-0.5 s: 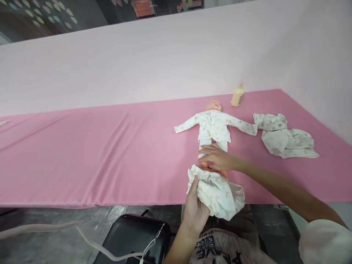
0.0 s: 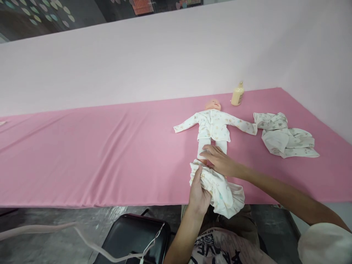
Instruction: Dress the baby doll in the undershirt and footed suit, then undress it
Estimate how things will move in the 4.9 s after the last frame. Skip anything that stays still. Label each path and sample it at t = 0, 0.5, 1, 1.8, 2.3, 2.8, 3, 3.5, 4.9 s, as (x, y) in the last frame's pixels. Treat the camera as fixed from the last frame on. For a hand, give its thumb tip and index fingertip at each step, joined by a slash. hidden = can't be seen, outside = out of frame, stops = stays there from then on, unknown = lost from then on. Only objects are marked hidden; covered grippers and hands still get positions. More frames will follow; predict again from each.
white patterned baby pants: (219, 191) (222, 196) (221, 197) (219, 194) (219, 194) (219, 186) (219, 184) (218, 182) (221, 195)
left hand: (203, 166)/(207, 161) (204, 164)/(209, 162) (208, 168)/(211, 165) (208, 166)/(209, 163) (209, 167)/(210, 167) (213, 175)/(214, 170) (208, 179)/(209, 171) (204, 172)/(197, 163) (210, 160)/(210, 162)

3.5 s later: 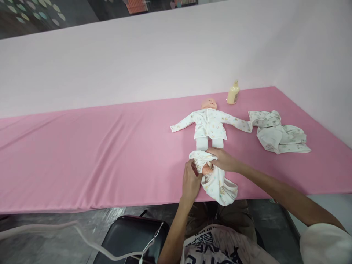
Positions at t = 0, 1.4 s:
white patterned baby pants: (215, 180) (217, 192)
left hand: (202, 170)/(194, 161) (207, 158)/(207, 160)
right hand: (211, 160)/(206, 160) (231, 192)/(240, 197)

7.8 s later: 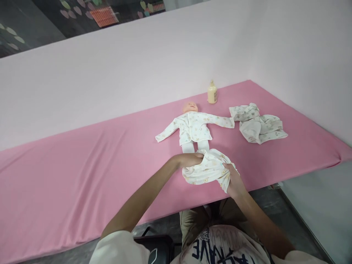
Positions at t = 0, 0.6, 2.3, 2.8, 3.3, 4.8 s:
white patterned baby pants: (209, 169) (211, 170) (212, 181) (210, 178) (213, 176) (212, 167)
left hand: (209, 163)/(210, 163) (203, 168)/(207, 169) (212, 148)/(205, 139) (213, 151)/(203, 139) unknown
right hand: (222, 162)/(219, 154) (209, 161)/(205, 158) (221, 169)/(217, 164) (213, 170)/(213, 163) (211, 160)/(209, 158) (208, 164)/(206, 162)

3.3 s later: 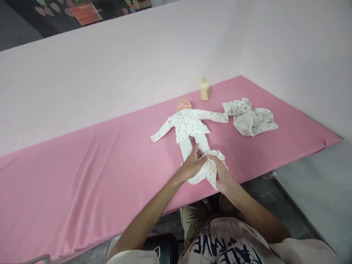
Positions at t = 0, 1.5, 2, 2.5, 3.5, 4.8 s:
white patterned baby pants: (210, 170) (208, 162) (208, 164) (207, 162) (204, 161) (203, 160)

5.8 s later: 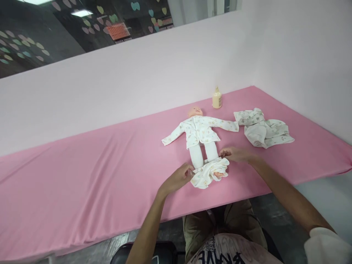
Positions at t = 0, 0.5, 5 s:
white patterned baby pants: (209, 173) (207, 164) (205, 159)
left hand: (195, 171)/(194, 174) (189, 154)/(189, 158) unknown
right hand: (220, 158)/(218, 159) (216, 147)/(218, 149) (214, 139)/(214, 141)

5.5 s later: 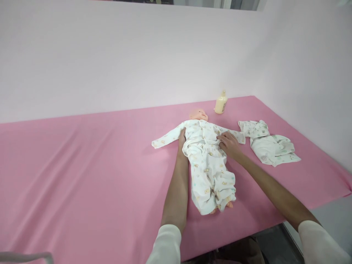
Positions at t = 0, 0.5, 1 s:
right hand: (222, 141)/(218, 139) (221, 137)/(221, 138) (222, 128)/(219, 130)

